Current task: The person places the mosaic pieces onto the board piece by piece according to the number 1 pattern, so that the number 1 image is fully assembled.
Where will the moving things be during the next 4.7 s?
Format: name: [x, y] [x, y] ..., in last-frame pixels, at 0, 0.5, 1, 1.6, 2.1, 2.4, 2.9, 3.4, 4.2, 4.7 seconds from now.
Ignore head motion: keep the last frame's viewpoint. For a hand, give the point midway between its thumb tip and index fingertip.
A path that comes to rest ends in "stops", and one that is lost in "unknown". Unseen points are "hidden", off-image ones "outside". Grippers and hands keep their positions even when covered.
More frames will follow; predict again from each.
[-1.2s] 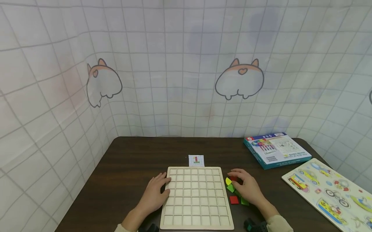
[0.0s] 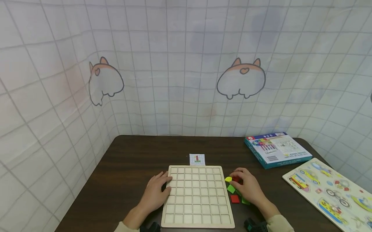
yellow mosaic tile: [228, 179] [231, 178] [230, 175] [210, 171] [194, 174] [191, 174] [189, 176] stops
right hand: [227, 176] [230, 177] [229, 173] [209, 171] [195, 172] [191, 172] [189, 174] [189, 174] [191, 173] [206, 177]

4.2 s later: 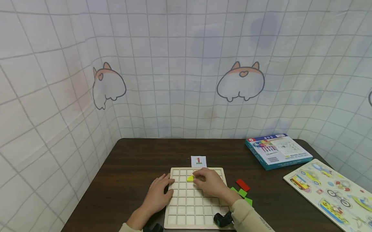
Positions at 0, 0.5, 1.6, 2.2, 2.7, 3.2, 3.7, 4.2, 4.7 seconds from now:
right hand: [193, 175] [208, 178] [240, 177] [244, 182] [244, 183] [247, 184] [249, 185] [248, 183] [244, 179]

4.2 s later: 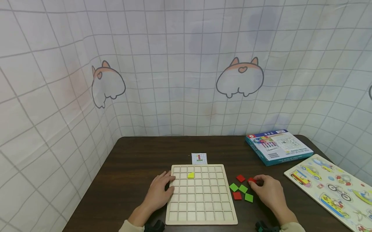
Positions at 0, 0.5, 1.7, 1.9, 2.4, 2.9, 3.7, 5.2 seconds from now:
red square mosaic tile: [252, 180] [248, 178] [226, 177] [223, 174] [213, 172] [206, 174] [200, 173] [198, 174]
right hand: [249, 179] [245, 175] [222, 176] [219, 174] [210, 171] [203, 172] [197, 171] [197, 172]

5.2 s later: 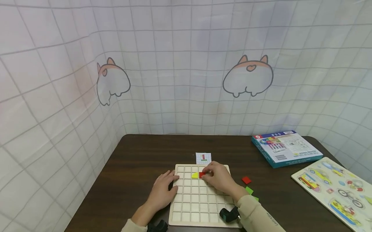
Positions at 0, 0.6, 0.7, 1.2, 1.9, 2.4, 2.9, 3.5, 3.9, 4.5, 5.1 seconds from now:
red square mosaic tile: [246, 180] [246, 180] [246, 180] [246, 180] [246, 180] [246, 180] [246, 178] [233, 178] [223, 179] [206, 182] [203, 183]
right hand: [201, 172] [201, 173] [202, 173] [225, 171] [243, 179] [244, 180] [244, 177] [230, 176] [221, 178] [205, 181] [203, 181]

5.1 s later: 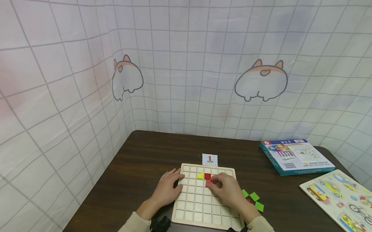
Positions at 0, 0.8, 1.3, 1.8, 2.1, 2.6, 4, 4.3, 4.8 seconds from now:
right hand: [208, 181] [207, 180] [208, 180] [219, 181] [231, 178] [247, 177] [244, 196] [243, 200] [244, 196]

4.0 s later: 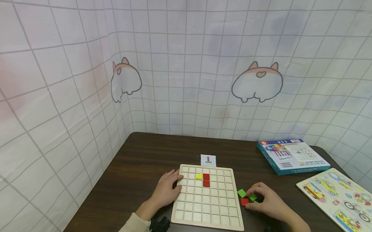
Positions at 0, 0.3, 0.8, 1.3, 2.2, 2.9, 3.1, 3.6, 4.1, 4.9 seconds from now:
red square mosaic tile: [245, 202] [245, 202] [246, 198] [246, 195] [236, 191] [215, 196] [213, 194] [209, 192] stops
right hand: [242, 196] [241, 199] [242, 195] [243, 192] [233, 189] [213, 194] [212, 192] [208, 189] stops

